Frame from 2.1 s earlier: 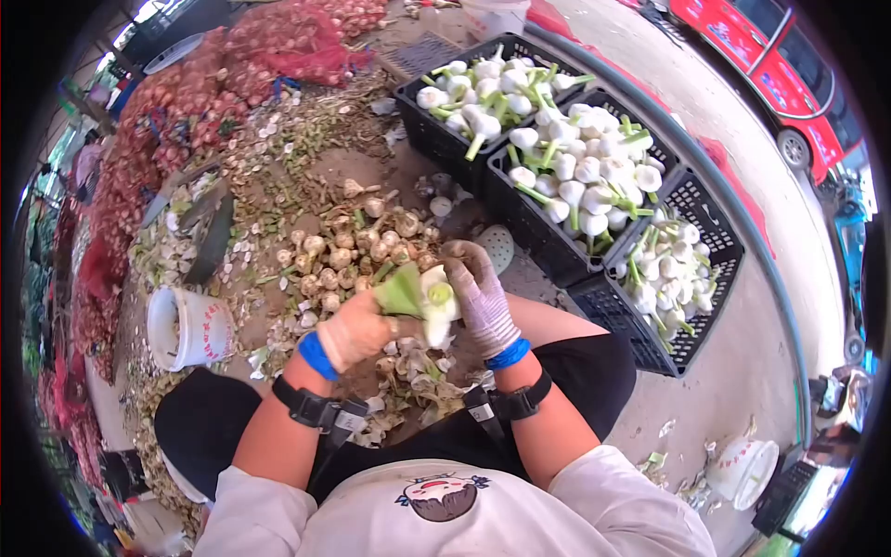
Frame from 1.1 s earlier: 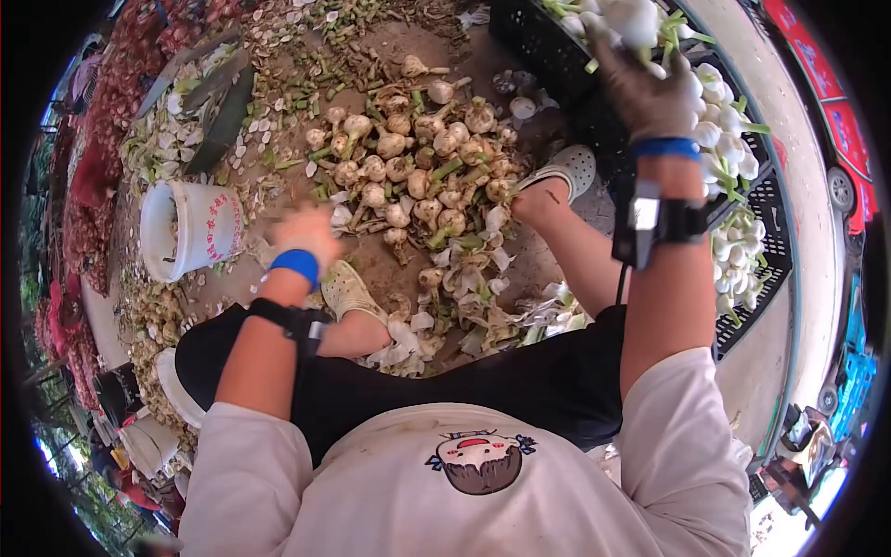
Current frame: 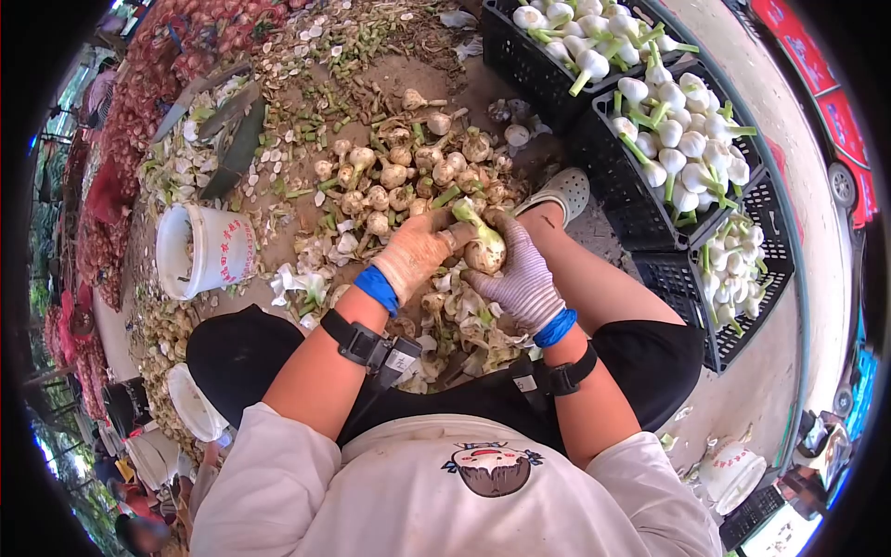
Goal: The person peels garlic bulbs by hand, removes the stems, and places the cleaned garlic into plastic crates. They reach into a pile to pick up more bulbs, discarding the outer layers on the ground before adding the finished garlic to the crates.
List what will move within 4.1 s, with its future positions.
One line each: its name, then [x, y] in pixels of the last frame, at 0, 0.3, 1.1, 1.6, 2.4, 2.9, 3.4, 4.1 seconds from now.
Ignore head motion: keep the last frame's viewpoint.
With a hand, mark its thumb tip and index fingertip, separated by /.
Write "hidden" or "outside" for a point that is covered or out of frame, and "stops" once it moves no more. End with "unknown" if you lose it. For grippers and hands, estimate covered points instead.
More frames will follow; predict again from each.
garlic bulb with green stem: [484, 251] [490, 239] [484, 253] [558, 69] hidden hidden hidden hidden
garlic bulb with green stem: hidden hidden hidden [393, 242] [442, 227] [467, 222] [494, 244] [585, 30]
left hand: [471, 231]/[468, 224] [460, 239]/[458, 222] [435, 227]/[444, 203] [397, 246]/[385, 239] [412, 207]/[428, 192] [437, 222]/[436, 211] [410, 214]/[413, 212] [375, 223]/[362, 190]
right hand: [465, 277]/[493, 220] [490, 261]/[497, 210] [508, 211]/[478, 221] [562, 60]/[542, 65] [432, 245]/[447, 199] [485, 218]/[459, 209] [520, 199]/[479, 220] [600, 50]/[560, 36]

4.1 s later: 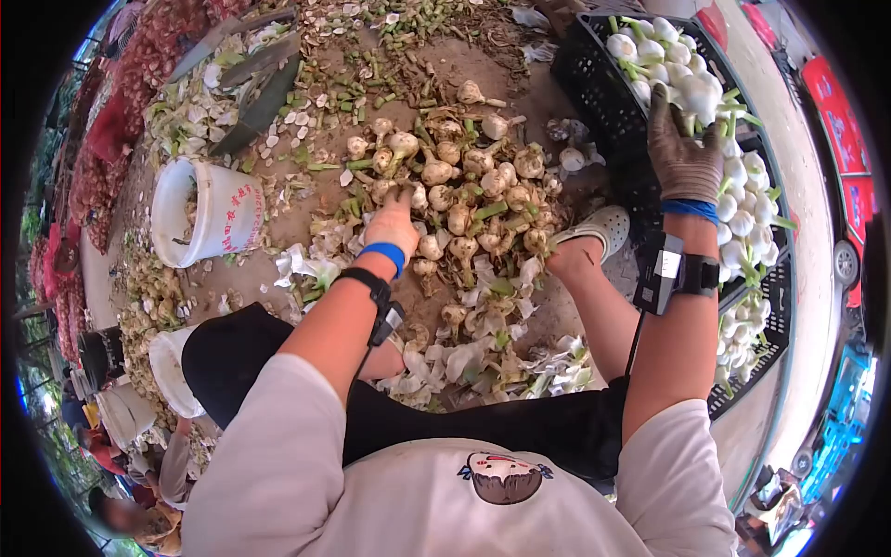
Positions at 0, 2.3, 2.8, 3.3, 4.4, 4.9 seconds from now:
garlic bulb with green stem: hidden [539, 282] [537, 296] [553, 300] [516, 308] [531, 156]
left hand: [415, 226]/[406, 186] [504, 279]/[498, 253] [484, 265]/[484, 236] [448, 227]/[427, 200] [405, 198]/[420, 174] [332, 191]/[324, 181]
right hand: [704, 122]/[671, 94] [540, 310]/[571, 279] [548, 306]/[542, 280] [588, 300]/[550, 271] [507, 330]/[522, 276] [535, 168]/[543, 139]

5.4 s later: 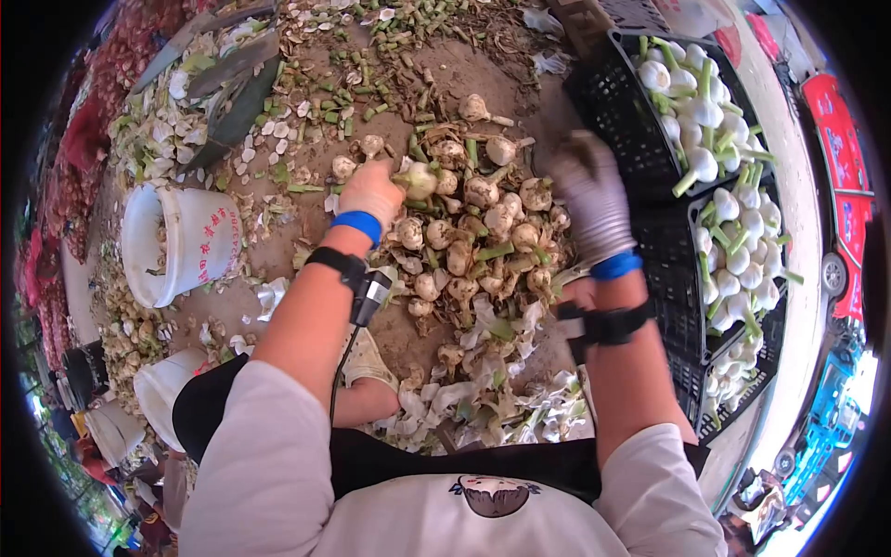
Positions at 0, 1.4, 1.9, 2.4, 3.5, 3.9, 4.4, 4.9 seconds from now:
garlic bulb with green stem: [418, 181] [565, 391] [563, 315] hidden hidden hidden hidden hidden
garlic bulb with green stem: hidden hidden hidden hidden [587, 343] [569, 377] [563, 316] hidden
left hand: [392, 187]/[387, 176] [494, 370]/[511, 339] [521, 412]/[524, 377] [506, 191]/[492, 173] [543, 351]/[541, 307] [469, 318]/[461, 272] [534, 354]/[527, 324] [516, 333]/[508, 299]
right hand: [565, 169]/[575, 140] [606, 358]/[559, 356] [598, 290]/[569, 286] [642, 162]/[629, 158] [592, 377]/[585, 332] [643, 368]/[584, 380] [609, 283]/[579, 282] [556, 181]/[557, 160]

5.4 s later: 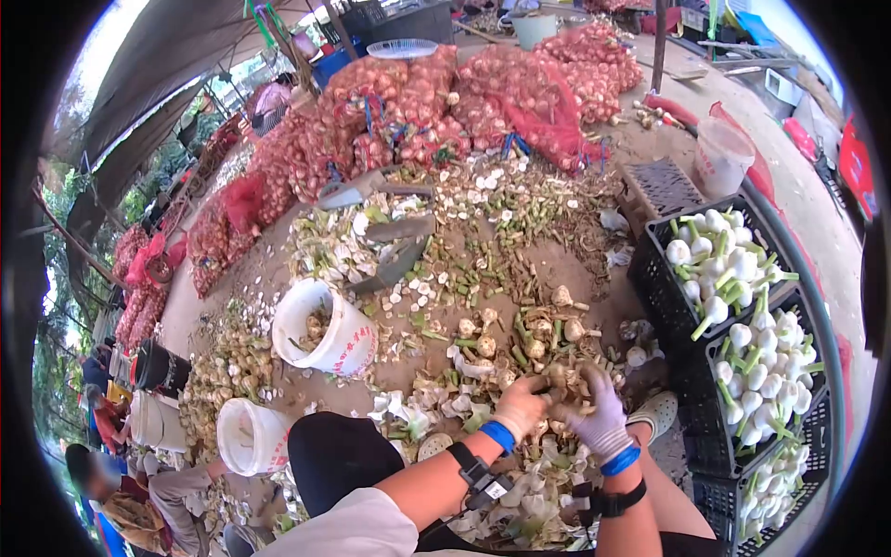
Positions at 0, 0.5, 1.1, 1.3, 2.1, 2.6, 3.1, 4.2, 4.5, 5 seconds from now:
garlic bulb with green stem: [568, 397] [568, 441] [578, 432] [575, 458] [561, 475] [587, 432] hidden hidden hidden hidden
small garlic bulb with green stem: hidden hidden hidden hidden hidden hidden [510, 414] [508, 451] [509, 465] [553, 468]
left hand: [559, 394]/[556, 384] [557, 424]/[547, 424] [546, 441]/[544, 420] [556, 472]/[560, 455] [532, 420]/[535, 389] [490, 445]/[501, 429] [504, 416]/[500, 410] [505, 450]/[512, 430] [499, 447]/[505, 432] [530, 466]/[524, 440]
right hand: [556, 415]/[580, 372] [556, 467]/[580, 422] [574, 454]/[585, 422] [607, 439]/[606, 415] [554, 494]/[566, 434] [583, 435]/[595, 407] [745, 272]/[737, 265] [505, 445]/[516, 407] [493, 492]/[510, 443] [551, 494]/[560, 454]

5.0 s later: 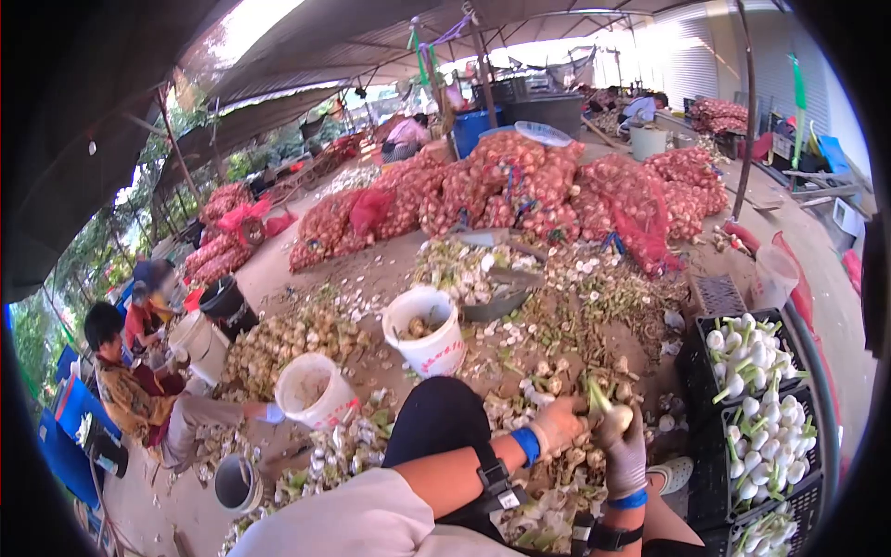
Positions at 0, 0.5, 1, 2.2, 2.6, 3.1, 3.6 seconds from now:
small garlic bulb with green stem: [614, 419] [648, 461] [662, 477] [654, 464] [650, 462] hidden hidden
left hand: [598, 420]/[594, 408] [620, 424]/[627, 415] [632, 452]/[644, 446] [645, 455]/[651, 438] [636, 455]/[641, 437] [590, 451]/[599, 437] [631, 430]/[626, 424]
right hand: [616, 422]/[622, 406] [669, 450]/[641, 449] [678, 467]/[672, 459] [651, 466]/[661, 462] [646, 465]/[658, 461] [731, 470]/[720, 453] [631, 465]/[651, 452]

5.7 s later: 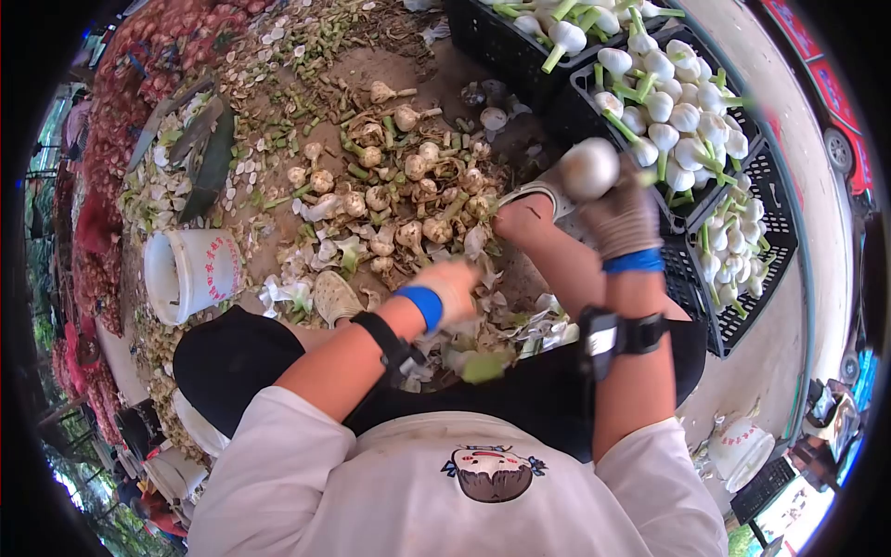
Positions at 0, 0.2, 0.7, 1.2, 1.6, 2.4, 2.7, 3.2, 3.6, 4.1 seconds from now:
garlic bulb with green stem: [589, 168] [701, 70] hidden hidden hidden hidden hidden hidden hidden hidden
garlic bulb with green stem: hidden hidden [477, 224] [499, 227] [493, 234] [518, 262] [499, 249] [547, 248] [522, 218] hidden
left hand: [477, 300]/[475, 274] [440, 233]/[439, 209] [466, 214]/[451, 206] [471, 198]/[474, 195] [453, 200]/[459, 198] [426, 225]/[438, 201] [451, 232]/[470, 208] [440, 296]/[455, 284] [474, 274]/[473, 265] [391, 181]/[387, 176]
right hand: [602, 152]/[587, 144] [708, 134]/[666, 109] [486, 232]/[501, 212] [493, 254]/[513, 197] [496, 256]/[496, 208] [560, 203]/[500, 222] [544, 200]/[503, 203] [582, 212]/[562, 206] [562, 180]/[540, 177] [477, 138]/[486, 118]

